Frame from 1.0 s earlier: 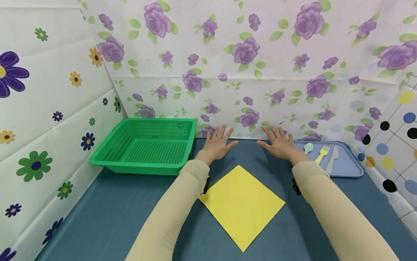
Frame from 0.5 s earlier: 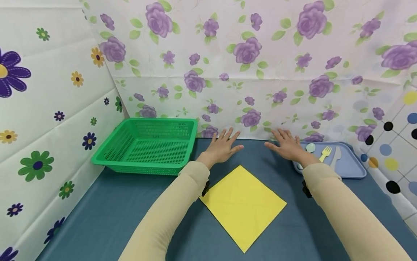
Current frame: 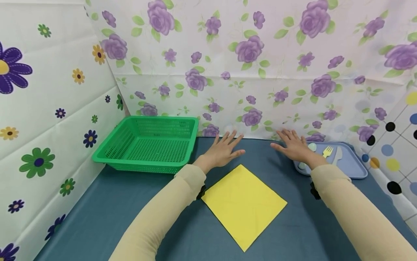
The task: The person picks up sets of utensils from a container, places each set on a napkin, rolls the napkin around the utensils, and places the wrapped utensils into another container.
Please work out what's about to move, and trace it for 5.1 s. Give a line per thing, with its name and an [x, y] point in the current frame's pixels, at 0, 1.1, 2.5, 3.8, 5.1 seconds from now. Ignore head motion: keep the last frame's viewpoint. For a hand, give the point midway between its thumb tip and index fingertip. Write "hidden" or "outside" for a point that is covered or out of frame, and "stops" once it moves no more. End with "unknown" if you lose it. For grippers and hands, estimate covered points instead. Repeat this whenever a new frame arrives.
left hand: [240, 143] [236, 161] [229, 190] unknown
right hand: [270, 137] [283, 138] [298, 143] [316, 139] [335, 141]

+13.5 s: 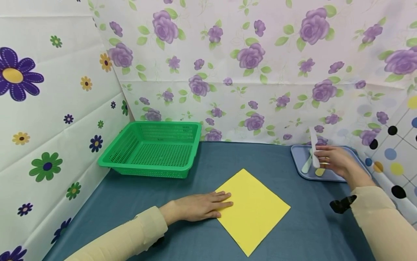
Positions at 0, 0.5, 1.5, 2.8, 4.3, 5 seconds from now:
white plastic knife: [315, 148] [308, 148] [288, 153] [277, 155] [263, 160] [254, 165]
right hand: [309, 150] [302, 151] [283, 154] [271, 157] [259, 162] [250, 166]

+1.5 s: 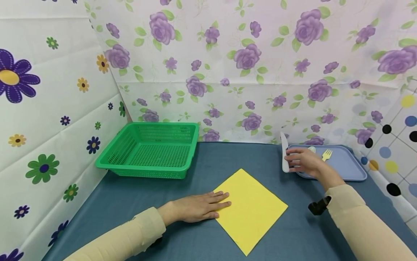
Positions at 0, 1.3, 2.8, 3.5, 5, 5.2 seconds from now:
white plastic knife: [285, 152] [274, 155] [260, 160] [251, 165] [239, 175] [238, 177]
right hand: [280, 154] [268, 157] [256, 161] [247, 166] [235, 176] [234, 178]

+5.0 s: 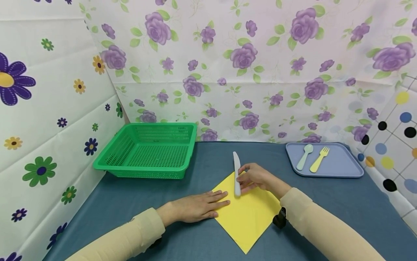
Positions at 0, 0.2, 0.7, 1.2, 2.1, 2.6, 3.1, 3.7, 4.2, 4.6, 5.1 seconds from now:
white plastic knife: [237, 174] [236, 176] [235, 180] stops
right hand: [233, 175] [232, 177] [232, 181] [230, 183] [230, 183] [231, 183] [231, 182] [239, 170] [252, 163] [257, 161] [265, 158]

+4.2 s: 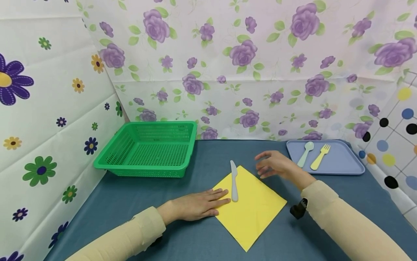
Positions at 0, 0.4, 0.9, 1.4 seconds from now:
right hand: [252, 161] [257, 159] [265, 156] [273, 153]

